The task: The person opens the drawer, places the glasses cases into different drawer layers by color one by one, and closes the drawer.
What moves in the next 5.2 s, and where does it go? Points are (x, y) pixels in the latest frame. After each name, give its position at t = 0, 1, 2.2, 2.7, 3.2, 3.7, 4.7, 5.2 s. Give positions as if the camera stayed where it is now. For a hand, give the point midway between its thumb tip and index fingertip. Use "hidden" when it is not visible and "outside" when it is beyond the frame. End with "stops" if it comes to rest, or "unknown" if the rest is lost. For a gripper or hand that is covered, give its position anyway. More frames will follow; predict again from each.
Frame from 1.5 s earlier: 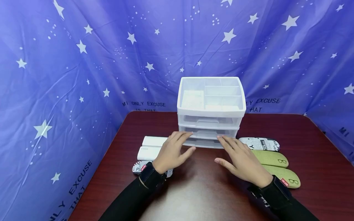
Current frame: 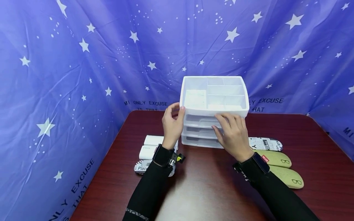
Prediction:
clear plastic drawer: (212, 120) (212, 120) (212, 122) (213, 124) (213, 126) (213, 127) (213, 129) (213, 131)
right hand: (220, 120) (215, 117) (214, 122) (215, 124) (217, 127) (216, 129) (216, 134) (217, 136)

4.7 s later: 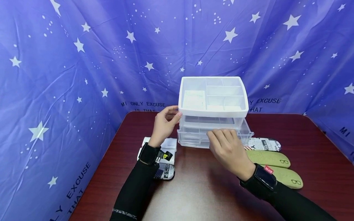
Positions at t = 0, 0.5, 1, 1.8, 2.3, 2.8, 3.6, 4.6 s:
clear plastic drawer: (213, 131) (213, 132) (213, 134) (213, 136) (214, 137) stops
right hand: (216, 135) (217, 137) (217, 140) (216, 146) (217, 147) (217, 149) (217, 151) (253, 144)

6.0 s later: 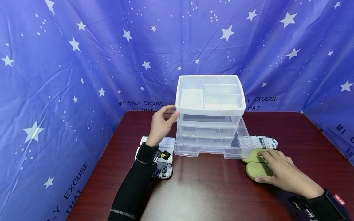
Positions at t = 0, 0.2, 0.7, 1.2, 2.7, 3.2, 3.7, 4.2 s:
green glasses case: (271, 173) (271, 173) (271, 174) (271, 176) (279, 142) (281, 130) (270, 124) (249, 121)
right hand: (261, 168) (262, 171) (269, 175) (270, 178) (280, 142) (281, 131) (268, 124) (249, 121)

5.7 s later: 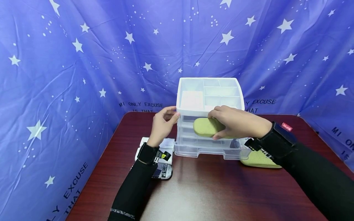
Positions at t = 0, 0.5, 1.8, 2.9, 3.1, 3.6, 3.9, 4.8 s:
green glasses case: (218, 128) (219, 133) (218, 138) (217, 138) (218, 138) (217, 134) (217, 131) (216, 127)
right hand: (216, 131) (216, 136) (217, 140) (234, 147) (235, 146) (234, 142) (232, 139) (231, 133)

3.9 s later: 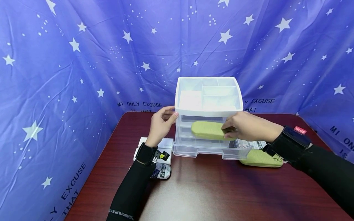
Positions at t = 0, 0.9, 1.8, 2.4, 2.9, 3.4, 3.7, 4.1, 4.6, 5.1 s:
right hand: (231, 138) (229, 133) (242, 122) (261, 130) (259, 145) (259, 159) (263, 160) (264, 159) (263, 158) (264, 154)

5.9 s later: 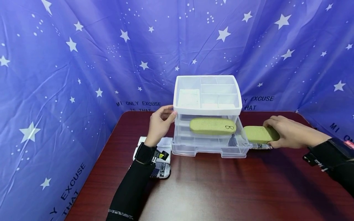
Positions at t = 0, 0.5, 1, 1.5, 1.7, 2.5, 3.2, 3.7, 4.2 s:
green glasses case: (265, 135) (270, 124) (271, 116) (269, 110) (268, 110) (246, 116) (227, 126) (217, 134) (215, 136)
right hand: (272, 137) (277, 125) (278, 117) (277, 112) (275, 112) (254, 116) (233, 127) (222, 134) (219, 138)

